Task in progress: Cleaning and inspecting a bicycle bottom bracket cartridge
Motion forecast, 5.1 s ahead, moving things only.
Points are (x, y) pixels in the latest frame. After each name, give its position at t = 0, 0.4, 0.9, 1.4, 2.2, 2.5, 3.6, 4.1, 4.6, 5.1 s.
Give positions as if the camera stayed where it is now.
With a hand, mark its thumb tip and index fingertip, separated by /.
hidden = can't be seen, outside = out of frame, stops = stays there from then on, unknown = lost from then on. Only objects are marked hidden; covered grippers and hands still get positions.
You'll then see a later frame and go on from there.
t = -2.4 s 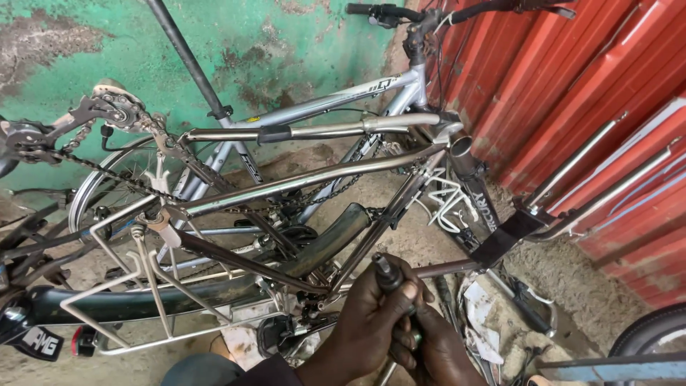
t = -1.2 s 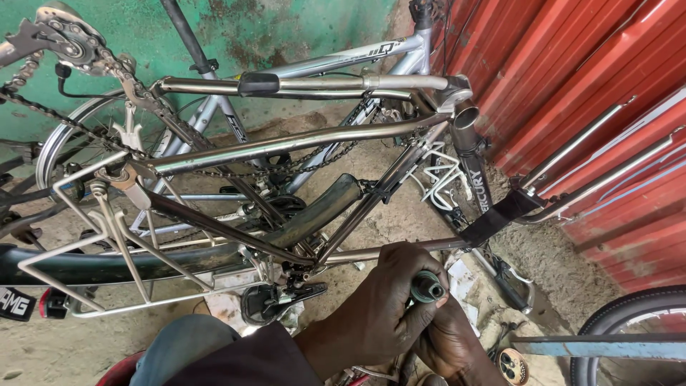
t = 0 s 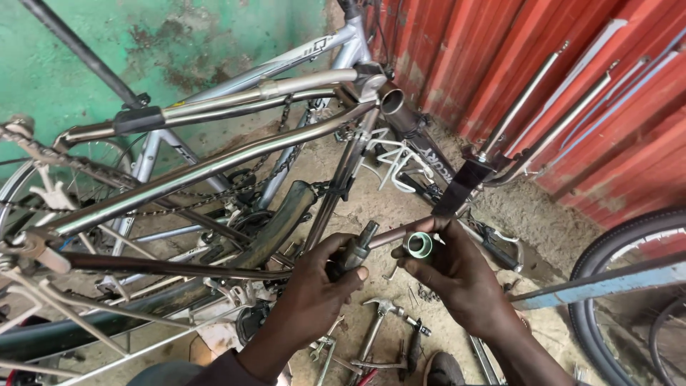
dark metal bottom bracket cartridge: (357, 251) (357, 262) (369, 270) (369, 275) (368, 267) (372, 271) (369, 267) (377, 256) (327, 237) (367, 258)
silver threaded bottom bracket cup: (418, 244) (409, 251) (390, 268) (382, 278) (381, 268) (389, 273) (386, 269) (406, 264) (402, 290) (419, 278)
left hand: (365, 276)/(365, 253) (371, 284)/(367, 259) (377, 291)/(372, 265) (388, 298)/(384, 270) (365, 272)/(370, 259) (367, 280)/(373, 266) (370, 282)/(370, 261) (373, 284)/(363, 234) (351, 257)/(341, 230) (365, 273)/(368, 245)
right hand: (411, 265)/(415, 231) (403, 272)/(411, 232) (386, 291)/(386, 261) (370, 307)/(380, 269) (367, 323)/(380, 297) (382, 303)/(392, 271) (378, 308)/(390, 264) (399, 277)/(393, 252) (404, 287)/(394, 263) (373, 284)/(382, 249)

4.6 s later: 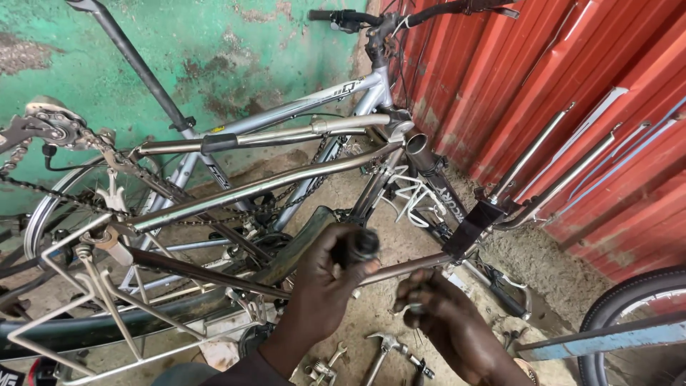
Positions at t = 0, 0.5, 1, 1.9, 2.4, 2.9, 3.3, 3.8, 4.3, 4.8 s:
dark metal bottom bracket cartridge: (357, 247) (389, 272) (395, 278) (390, 280) (389, 260) (402, 260) (551, 325) outside outside outside
silver threaded bottom bracket cup: (416, 309) (436, 296) (436, 297) hidden hidden (439, 274) (573, 357) outside outside outside
left hand: (377, 268)/(370, 242) (385, 286)/(392, 260) (375, 300)/(399, 265) (379, 288)/(392, 252) (388, 278)/(387, 256) (383, 236)/(408, 251) (538, 289)/(577, 320) outside outside outside
right hand: (419, 305)/(410, 283) (393, 297)/(404, 265) (384, 301)/(403, 268) (394, 301)/(402, 270) (411, 286)/(406, 270) (426, 283)/(428, 252) outside outside outside outside

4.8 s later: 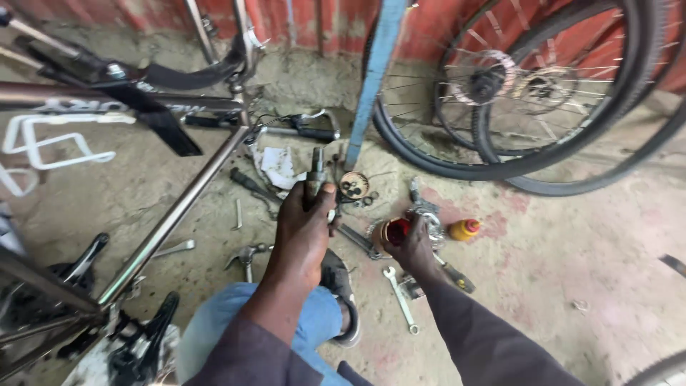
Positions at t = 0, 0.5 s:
dark metal bottom bracket cartridge: (314, 184) (164, 223)
silver threaded bottom bracket cup: (331, 214) (179, 264)
tan tub of red grease: (392, 234) (277, 227)
left hand: (327, 182)/(329, 196) (182, 232)/(193, 233)
right hand: (383, 243)/(408, 215) (282, 244)/(293, 214)

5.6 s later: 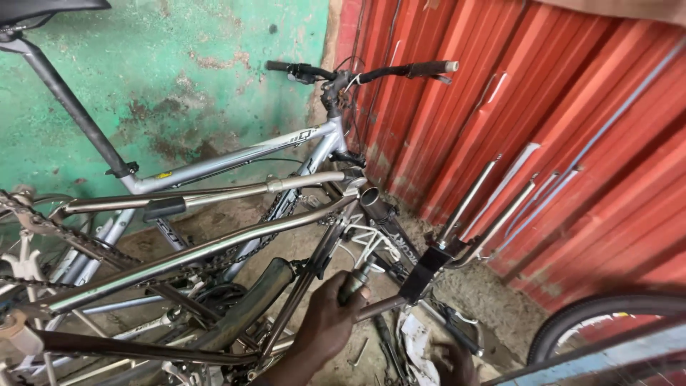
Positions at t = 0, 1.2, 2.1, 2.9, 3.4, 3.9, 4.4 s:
dark metal bottom bracket cartridge: (355, 281) (339, 258) (321, 258) (326, 260) (329, 256) (331, 254) (332, 260)
left hand: (365, 291)/(365, 295) (350, 271)/(351, 269) (325, 257)/(338, 265) (331, 266)/(339, 272) (333, 268)/(339, 276) (335, 268)/(338, 279) (340, 271)/(344, 276)
right hand: (431, 381)/(426, 367) (381, 235)/(386, 208) (381, 220)/(376, 202) (414, 201)/(363, 187) (382, 225)/(383, 209) (371, 233)/(382, 204) (374, 230)/(374, 200)

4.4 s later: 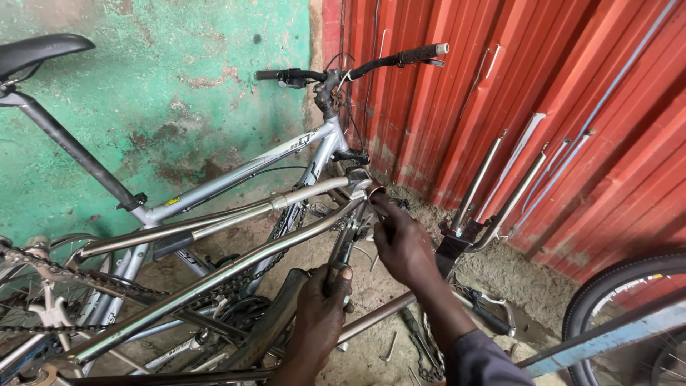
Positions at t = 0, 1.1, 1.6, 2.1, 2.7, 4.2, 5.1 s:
left hand: (348, 274)/(353, 278) (341, 271)/(344, 278) (347, 271)/(350, 279) (341, 273)/(346, 281) (335, 274)/(338, 291) (337, 276)/(342, 287) (344, 276)/(349, 281)
right hand: (379, 227)/(375, 196) (366, 209)/(367, 186) (417, 227)/(397, 203) (360, 255)/(367, 203) (360, 249)/(387, 204) (373, 230)/(375, 209) (364, 230)/(371, 198)

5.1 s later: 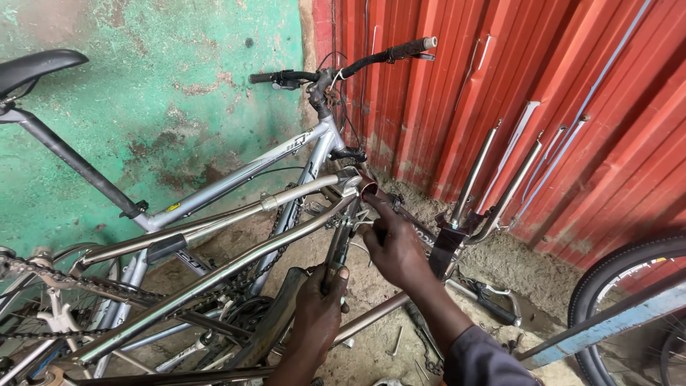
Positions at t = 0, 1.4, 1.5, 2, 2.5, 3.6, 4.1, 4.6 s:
dark metal bottom bracket cartridge: (336, 263) (335, 261) (336, 261) (336, 260) (332, 262) (328, 274) (333, 279) (331, 293)
left hand: (345, 273)/(349, 278) (343, 275)/(348, 280) (345, 274)/(349, 281) (345, 272)/(349, 276) (342, 274)/(347, 279) (328, 274)/(336, 267) (340, 274)/(347, 284) (344, 278)/(353, 284)
right hand: (362, 228)/(367, 196) (373, 225)/(370, 190) (378, 225)/(371, 190) (371, 229)/(372, 194) (431, 192)/(365, 172) (355, 306)/(353, 251) (368, 285)/(380, 230) (365, 291)/(379, 247)

